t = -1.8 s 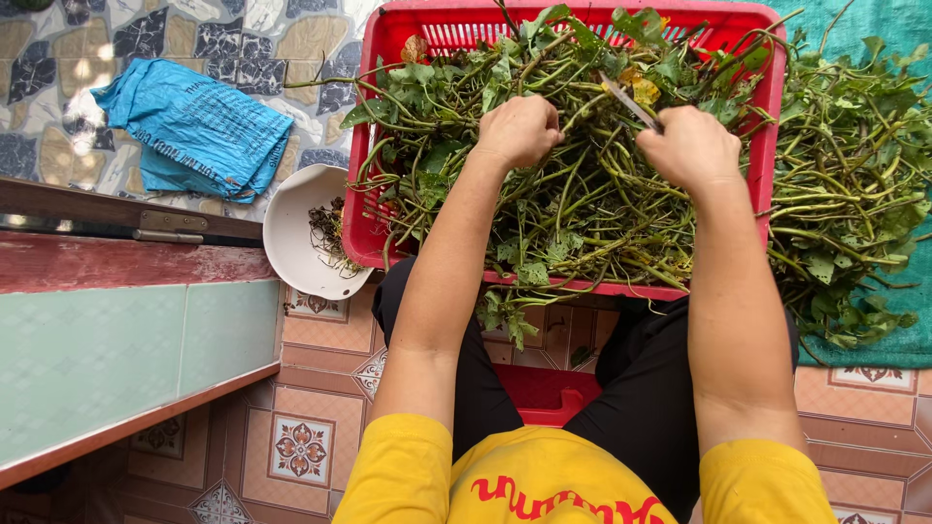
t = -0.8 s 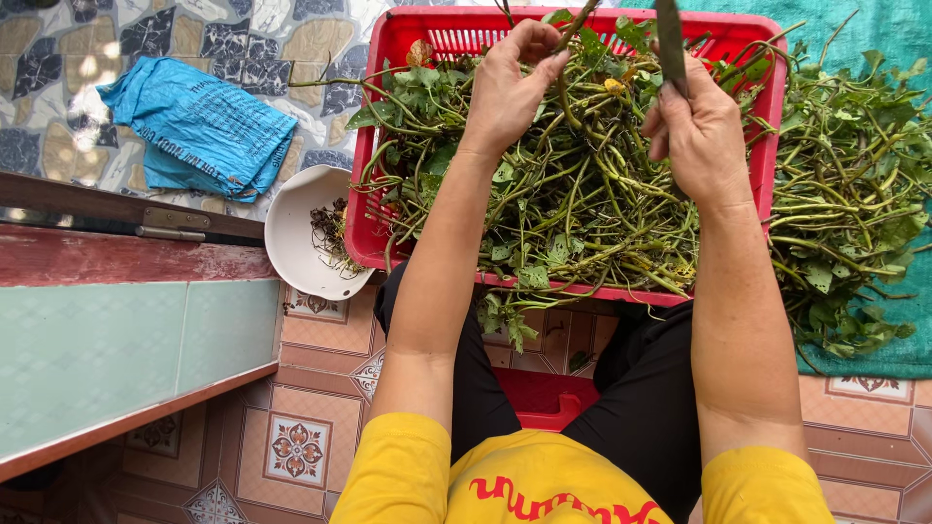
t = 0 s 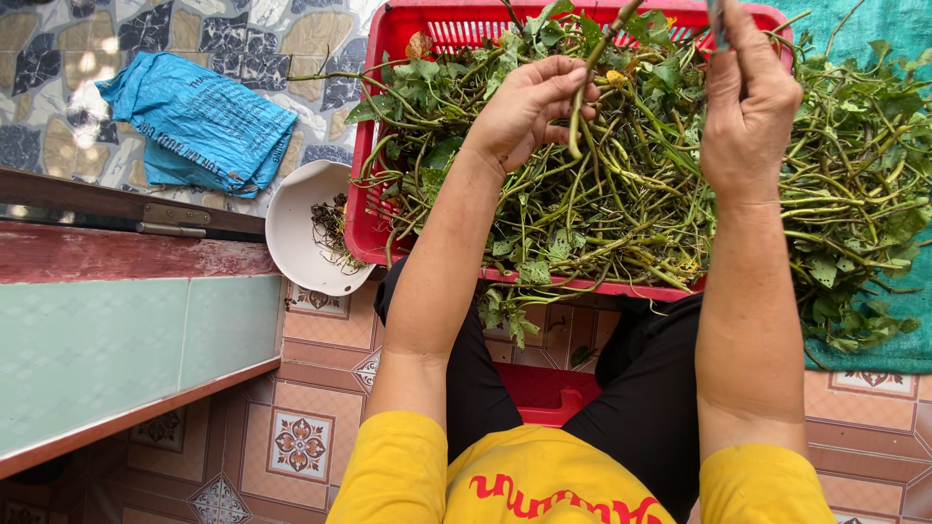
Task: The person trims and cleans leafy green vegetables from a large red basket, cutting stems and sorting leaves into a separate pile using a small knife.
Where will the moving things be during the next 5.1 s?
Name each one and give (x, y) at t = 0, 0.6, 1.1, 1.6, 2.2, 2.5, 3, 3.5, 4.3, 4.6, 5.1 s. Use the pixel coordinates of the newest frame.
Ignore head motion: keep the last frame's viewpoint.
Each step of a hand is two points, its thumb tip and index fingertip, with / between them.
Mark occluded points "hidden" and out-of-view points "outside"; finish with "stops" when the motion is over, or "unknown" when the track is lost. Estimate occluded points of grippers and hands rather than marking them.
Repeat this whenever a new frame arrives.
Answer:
small knife with black handle: (719, 36) (631, 76) (650, 72) (584, 117) (598, 135) (640, 63) (646, 92) (651, 114) (689, 50) (671, 47) (683, 93)
short forked green stem: (594, 61) (602, 90) (581, 72) (587, 63) (566, 61) (553, 53) hidden hidden hidden hidden hidden
long thick leafy vine: hidden hidden hidden hidden hidden hidden hidden hidden (531, 39) (586, 52) (618, 75)
left hand: (581, 76)/(587, 80) (590, 89)/(601, 88) (572, 71)/(588, 73) (575, 74)/(582, 75) (560, 53)/(563, 64) (549, 44)/(553, 49) (653, 76)/(650, 15) (562, 101)/(555, 71) (496, 13)/(508, 8) (559, 81)/(541, 84) (561, 100)/(552, 96)
right hand: (706, 51)/(708, 20) (627, 99)/(642, 40) (659, 88)/(675, 66) (604, 129)/(594, 83) (616, 156)/(607, 83) (647, 95)/(655, 46) (610, 161)/(626, 115) (656, 141)/(667, 97) (687, 80)/(701, 65) (661, 92)/(673, 65) (660, 87)/(668, 66)

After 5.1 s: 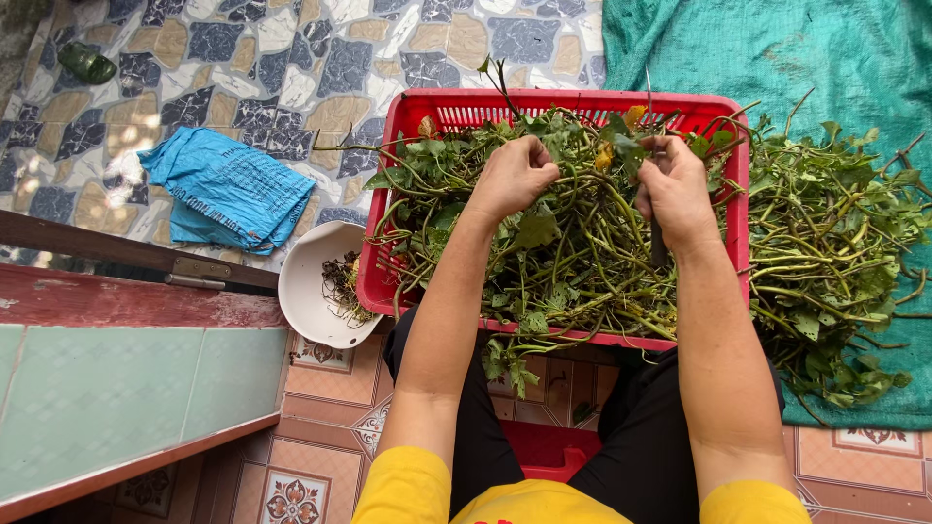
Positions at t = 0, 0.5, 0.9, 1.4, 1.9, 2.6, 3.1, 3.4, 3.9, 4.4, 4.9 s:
small knife with black handle: (652, 167) (631, 220) (704, 148) (671, 158) (616, 175) (836, 118) (676, 137) (710, 124) (646, 165) (637, 176) hidden
long thick leafy vine: (597, 153) (593, 150) (663, 107) (582, 120) (569, 109) (752, 172) (634, 132) (577, 104) (552, 90) (550, 92) (538, 83)
left hand: (551, 172)/(543, 169) (544, 133)/(542, 125) (600, 187)/(600, 170) (606, 151)/(607, 144) (528, 112)/(536, 89) (545, 205)/(547, 206) (642, 175)/(649, 169) (533, 109)/(543, 95) (495, 106)/(504, 91) (519, 108)/(525, 98) (558, 132)/(571, 130)
right hand: (632, 162)/(638, 146) (602, 187)/(596, 167) (676, 135)/(686, 118) (632, 168)/(647, 140) (576, 184)/(601, 162) (795, 105)/(789, 124) (658, 142)/(656, 125) (685, 134)/(678, 127) (627, 202)/(623, 183) (606, 200)/(603, 189) (630, 189)/(610, 149)

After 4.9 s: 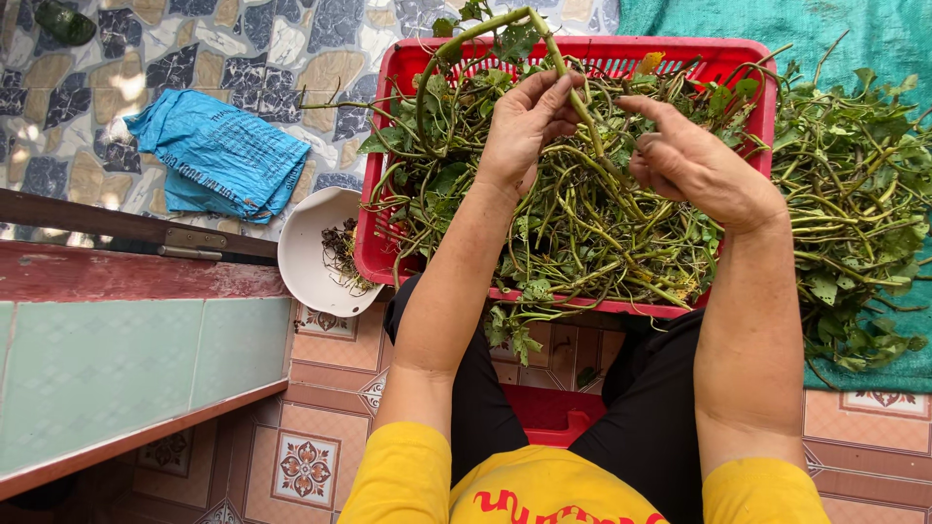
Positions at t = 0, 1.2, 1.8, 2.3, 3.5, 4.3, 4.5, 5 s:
small knife with black handle: hidden (636, 106) (616, 126) (647, 104) (686, 126) (807, 38) (811, 33) (878, 58)
long thick leafy vine: (542, 26) (598, 70) (593, 116) (602, 116) (534, 47) (720, 76) (710, 107) (611, 107)
left hand: (564, 83)/(578, 81) (632, 145)/(630, 141) (653, 166)/(648, 159) (632, 148)/(617, 143) (534, 71)/(547, 67) (598, 144)/(603, 137) (627, 165)/(626, 164) (593, 126)/(602, 137)
right hand: (643, 147)/(622, 102) (641, 130)/(643, 77) (626, 148)/(640, 79) (655, 129)/(662, 97) (693, 103)/(724, 38) (808, 57)/(824, 52) (804, 48)/(832, 44) (866, 61)/(888, 67)

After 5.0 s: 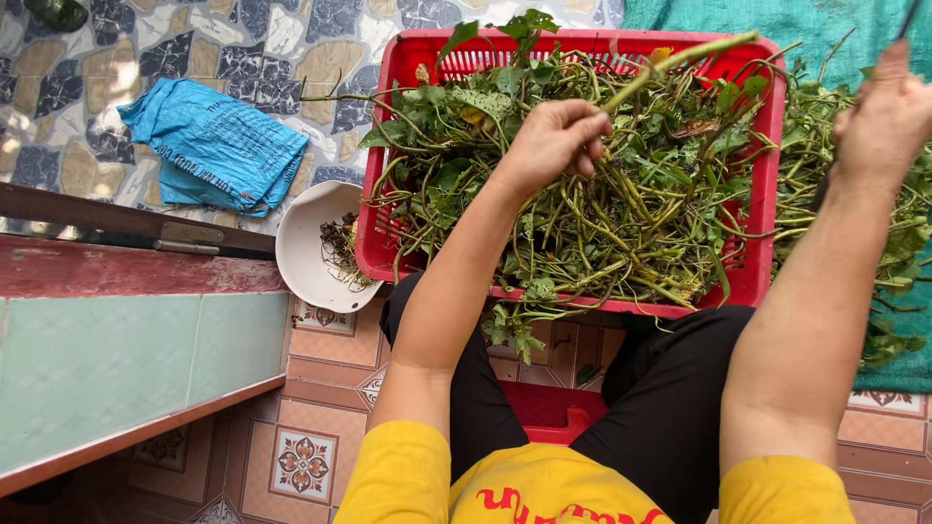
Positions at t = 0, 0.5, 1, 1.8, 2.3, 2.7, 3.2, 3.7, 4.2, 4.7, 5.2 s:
small knife with black handle: (891, 51) (648, 98) (645, 99) (615, 131) (685, 80) (630, 127) (764, 28) (681, 128) (790, 101) (838, 110) (620, 117)
long thick leafy vine: (619, 99) (614, 89) (607, 91) (644, 123) (644, 101) (660, 106) (564, 172) (616, 134) (661, 116) (670, 83) (616, 90)
left hand: (600, 119)/(609, 130) (589, 105)/(597, 124) (596, 108)/(595, 111) (602, 134)/(619, 134) (614, 136)/(607, 106) (612, 124)/(616, 114) (667, 182)/(664, 179) (660, 161)/(652, 139) (560, 127)/(587, 92) (598, 109)/(593, 92) (596, 107)/(581, 92)
right hand: (880, 54)/(901, 60) (637, 113)/(674, 38) (653, 116)/(682, 53) (632, 145)/(649, 94) (687, 94)/(706, 78) (629, 139)/(659, 91) (762, 56)/(786, 53) (649, 127)/(654, 119) (786, 74)/(773, 104) (865, 67)/(853, 70) (604, 129)/(630, 69)

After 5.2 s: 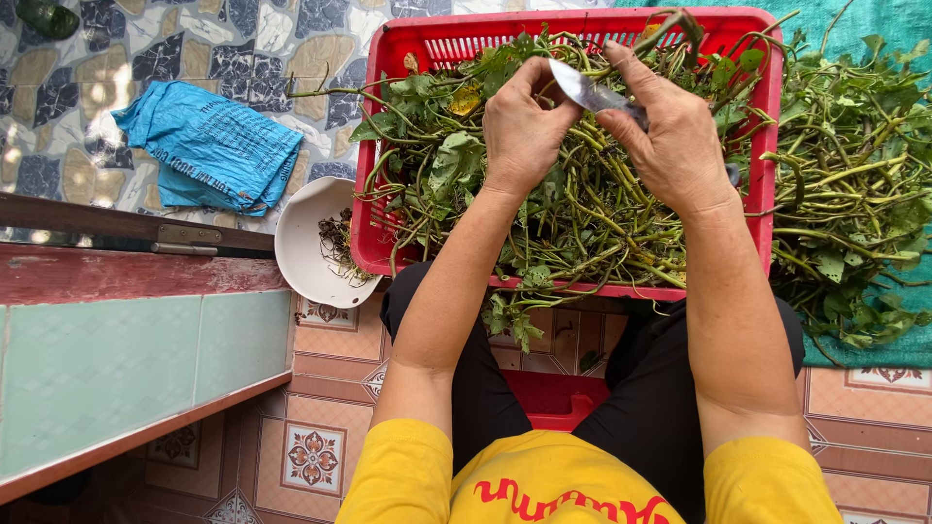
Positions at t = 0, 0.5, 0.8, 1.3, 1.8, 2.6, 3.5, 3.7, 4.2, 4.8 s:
small knife with black handle: (609, 100) (708, 116) (638, 108) (658, 72) (705, 39) (598, 116) (744, 21) (736, 38) (715, 85) (762, 97)
long thick leafy vine: (604, 73) (574, 53) (564, 54) (600, 73) (614, 77) (606, 83) (686, 113) (635, 133) (642, 125) (672, 83)
left hand: (586, 92)/(570, 77) (555, 70)/(553, 59) (545, 72)/(543, 58) (568, 83)/(573, 76) (574, 83)/(574, 68) (582, 98)/(588, 83) (650, 131)/(627, 106) (604, 114)/(599, 108) (614, 107)/(616, 102) (632, 136)/(629, 128)
right hand: (593, 114)/(616, 50) (696, 78)/(662, 80) (652, 125)/(666, 46) (657, 94)/(668, 46) (713, 65)/outside (598, 134)/(639, 38) (742, 49)/(778, 46) (909, 6)/(894, 18) (677, 79)/(683, 87) (785, 41)/(772, 65)

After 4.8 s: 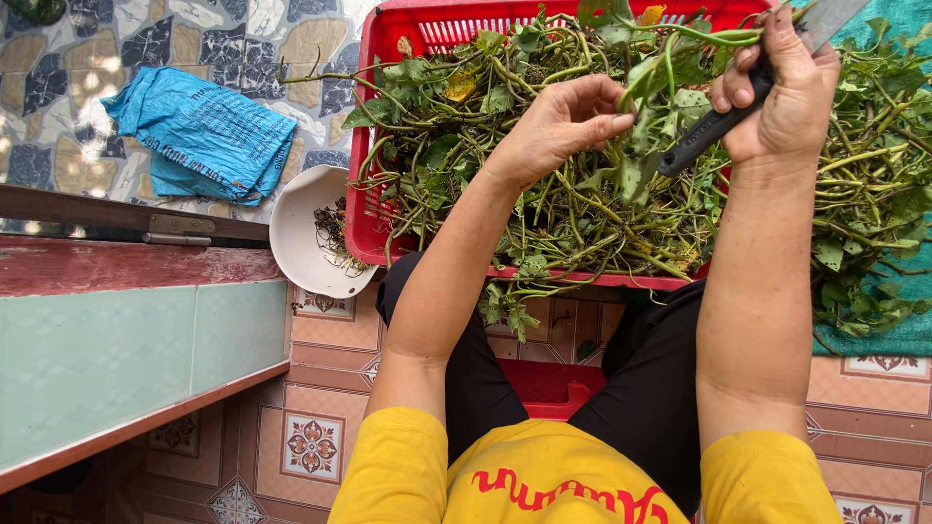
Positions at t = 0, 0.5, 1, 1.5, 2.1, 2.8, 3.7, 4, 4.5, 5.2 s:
small knife with black handle: (765, 80) (787, 71) (800, 64) (808, 56) (820, 63) (853, 90) (753, 101) (719, 84) (692, 80) (583, 162)
long thick leafy vine: (673, 65) (684, 51) (690, 52) (705, 38) (716, 37) (793, 81) hidden hidden hidden hidden
thin curved vine stem: hidden hidden hidden hidden hidden hidden (628, 22) (615, 14) (634, 82) (632, 66)
left hand: (630, 121)/(627, 113) (614, 77)/(585, 62) (634, 113)/(621, 124) (642, 105)/(616, 75) (590, 99)/(597, 93) (512, 95)/(498, 74) (520, 35)/(521, 38) (519, 48)/(525, 51) (561, 54)/(557, 33) (594, 105)/(618, 65)
right hand: (790, 20)/(776, 47) (797, 8)/(780, 34) (793, 5)/(783, 26) (795, 6)/(788, 23) (822, 3)/(819, 12) outside/(902, 76) (763, 30)/(736, 8) (766, 35)/(709, 46) (716, 66)/(678, 65) (602, 174)/(606, 171)

